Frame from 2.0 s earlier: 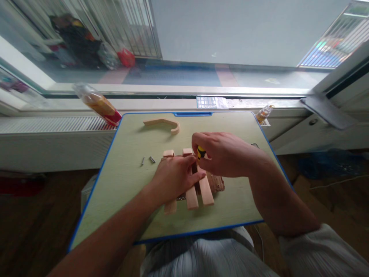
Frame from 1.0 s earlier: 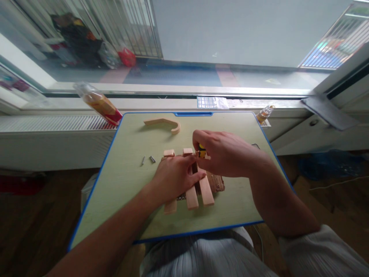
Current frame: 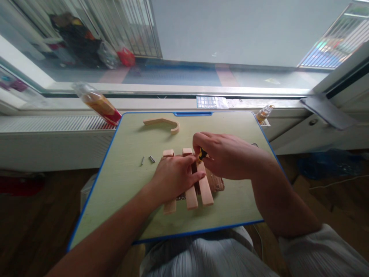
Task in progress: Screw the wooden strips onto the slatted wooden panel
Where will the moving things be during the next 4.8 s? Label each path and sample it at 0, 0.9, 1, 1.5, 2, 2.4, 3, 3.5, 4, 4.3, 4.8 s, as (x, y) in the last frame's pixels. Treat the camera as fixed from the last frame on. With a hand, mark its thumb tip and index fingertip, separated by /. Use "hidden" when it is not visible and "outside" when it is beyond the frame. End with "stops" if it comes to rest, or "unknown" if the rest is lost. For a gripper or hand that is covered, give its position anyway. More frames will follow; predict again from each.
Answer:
right hand: (207, 158)/(199, 155) (203, 155)/(201, 153) (204, 155)/(200, 155) (199, 152)/(205, 150) (205, 156)/(201, 156) (201, 152)/(206, 152) (209, 156)/(201, 157) (202, 151)/(203, 152) (208, 154)/(202, 154) (200, 152)/(208, 152) (206, 155)/(201, 154)

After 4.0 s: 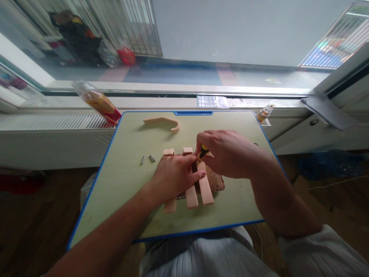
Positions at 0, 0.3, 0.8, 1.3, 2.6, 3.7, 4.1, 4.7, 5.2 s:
right hand: (208, 154)/(203, 154) (201, 151)/(209, 151) (206, 155)/(201, 154) (202, 149)/(201, 152) (209, 155)/(204, 151) (203, 151)/(207, 150) (201, 151)/(210, 149) (208, 154)/(207, 151) (198, 150)/(209, 150)

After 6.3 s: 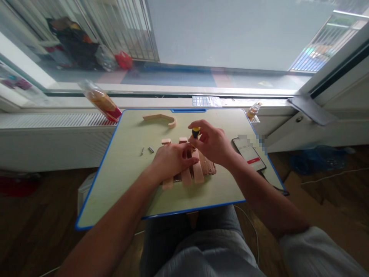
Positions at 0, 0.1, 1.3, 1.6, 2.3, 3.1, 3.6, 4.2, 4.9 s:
yellow and black screwdriver: (195, 135) (198, 133) (196, 135) (194, 135) (196, 137) (195, 137) (206, 135) (218, 139) (215, 142)
small silver screw: (142, 152) (142, 152) (142, 152) (142, 152) (142, 152) (142, 152) hidden hidden (177, 157)
left hand: (197, 158)/(191, 154) (196, 158)/(191, 154) (196, 156)/(189, 157) (195, 156)/(188, 157) (188, 161)/(193, 156) (189, 162)/(187, 162) (172, 161)/(175, 157) (148, 155)/(141, 154) (176, 159)/(176, 160)
right hand: (192, 140)/(189, 129) (196, 140)/(190, 127) (196, 140)/(193, 126) (195, 141)/(193, 131) (190, 144)/(197, 140) (185, 141)/(200, 140) (198, 136)/(206, 137) (215, 134)/(216, 140) (213, 136)/(214, 142)

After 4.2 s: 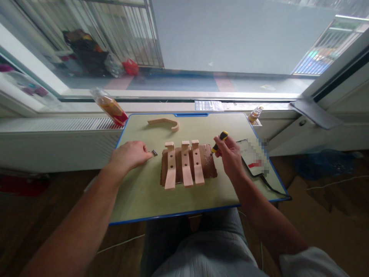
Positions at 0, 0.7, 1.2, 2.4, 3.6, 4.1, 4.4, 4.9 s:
yellow and black screwdriver: (219, 142) (216, 145) (216, 145) (216, 146) (214, 147) (215, 146) (210, 146) (206, 145)
small silver screw: hidden (179, 160) hidden (196, 164) (197, 163) (198, 163) (198, 162) hidden
left hand: (152, 158)/(146, 157) (179, 162)/(179, 163) (194, 164)/(195, 168) (195, 164)/(200, 164) stops
right hand: (216, 138)/(217, 144) (214, 140)/(215, 145) (213, 141)/(215, 146) (213, 141)/(214, 146) (210, 144)/(212, 148) (212, 142)/(214, 147) (203, 146)/(208, 149) (198, 149)/(204, 150)

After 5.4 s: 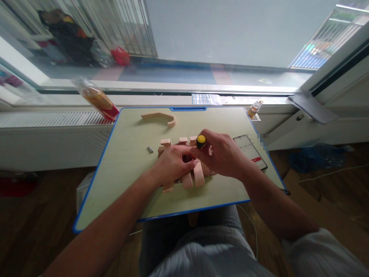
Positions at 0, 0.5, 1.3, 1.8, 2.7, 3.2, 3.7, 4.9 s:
left hand: (194, 162)/(197, 162) (193, 162)/(196, 162) (197, 160)/(194, 163) (197, 160)/(199, 161) (200, 157)/(199, 154) (200, 156)/(198, 157) stops
right hand: (191, 150)/(203, 150) (188, 152)/(200, 152) (189, 145)/(207, 146) (189, 147)/(201, 145) (189, 152)/(202, 144) (192, 153)/(197, 143) (192, 159)/(199, 142) (198, 154)/(196, 144)

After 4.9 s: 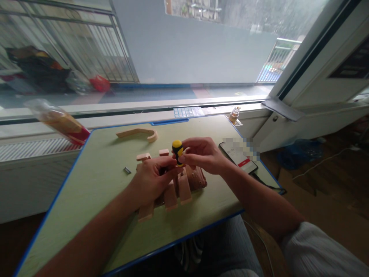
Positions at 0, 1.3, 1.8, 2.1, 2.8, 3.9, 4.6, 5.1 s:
left hand: (184, 168)/(183, 170) (183, 168)/(183, 165) (183, 168)/(185, 163) (183, 168)/(185, 163) (184, 170)/(183, 164) (183, 166)/(183, 166) (185, 167)/(186, 163) (185, 164)/(187, 167)
right hand: (178, 163)/(176, 153) (173, 167)/(183, 151) (177, 160)/(182, 150) (174, 167)/(185, 151) (173, 167)/(186, 150) (176, 158)/(182, 138) (172, 158)/(187, 143) (178, 156)/(180, 143)

